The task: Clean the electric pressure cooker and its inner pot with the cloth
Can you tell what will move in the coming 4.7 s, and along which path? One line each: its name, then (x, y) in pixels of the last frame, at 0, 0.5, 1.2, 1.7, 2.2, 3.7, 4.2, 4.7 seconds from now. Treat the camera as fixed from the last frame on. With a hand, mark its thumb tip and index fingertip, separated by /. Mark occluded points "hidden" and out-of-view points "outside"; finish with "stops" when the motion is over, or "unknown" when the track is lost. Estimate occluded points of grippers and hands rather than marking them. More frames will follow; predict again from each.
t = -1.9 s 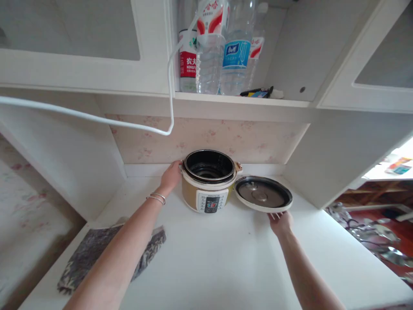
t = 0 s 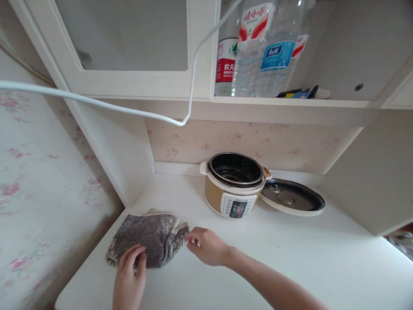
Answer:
gray-brown cloth: (148, 239) (172, 231) (259, 254) (259, 254) (259, 254) (259, 254) (257, 249) (253, 247)
gold and black inner pot: (236, 170) (236, 170) (236, 170) (235, 169) (234, 150) (173, 205) (178, 201) (178, 199)
left hand: (145, 256)/(146, 249) (161, 258)/(165, 256) (217, 175)/(216, 180) (221, 171)/(216, 179) (212, 147)/(208, 154) (151, 212)/(150, 218) (157, 207)/(156, 213) (156, 202)/(155, 204)
right hand: (189, 244)/(185, 245) (178, 259)/(172, 249) (280, 210)/(277, 219) (258, 170)/(262, 175) (263, 138)/(267, 145) (210, 235)/(207, 219) (262, 281)/(257, 243) (263, 263)/(246, 240)

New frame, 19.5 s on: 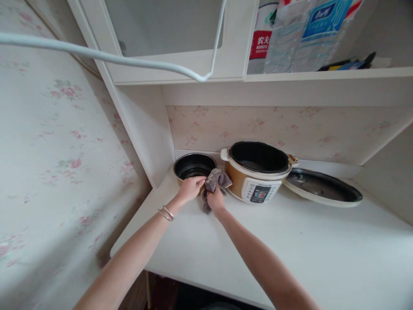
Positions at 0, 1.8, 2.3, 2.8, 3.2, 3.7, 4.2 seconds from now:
gray-brown cloth: (216, 183) (217, 182) (210, 188) (218, 181) (214, 187) (216, 186) (206, 190)
left hand: (202, 180)/(206, 179) (183, 182)/(188, 173) (192, 182)/(193, 184) (177, 178)/(182, 172) (191, 181)/(193, 179) (197, 176)/(200, 170) (192, 180)/(195, 180)
right hand: (209, 193)/(213, 179) (214, 189)/(216, 176) (205, 198)/(205, 185) (215, 189)/(217, 177) (207, 194)/(210, 182) (208, 195)/(211, 181) (198, 199)/(202, 184)

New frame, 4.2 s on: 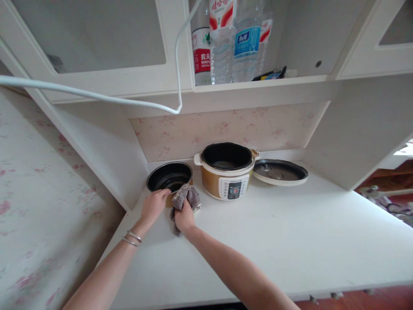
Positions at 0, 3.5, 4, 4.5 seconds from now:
gray-brown cloth: (185, 200) (224, 161) (240, 162) (222, 163)
gold and black inner pot: (170, 182) (217, 161) stops
left hand: (168, 193)/(171, 192) (222, 155)/(222, 157) (248, 156)/(247, 160) (229, 153)/(229, 155)

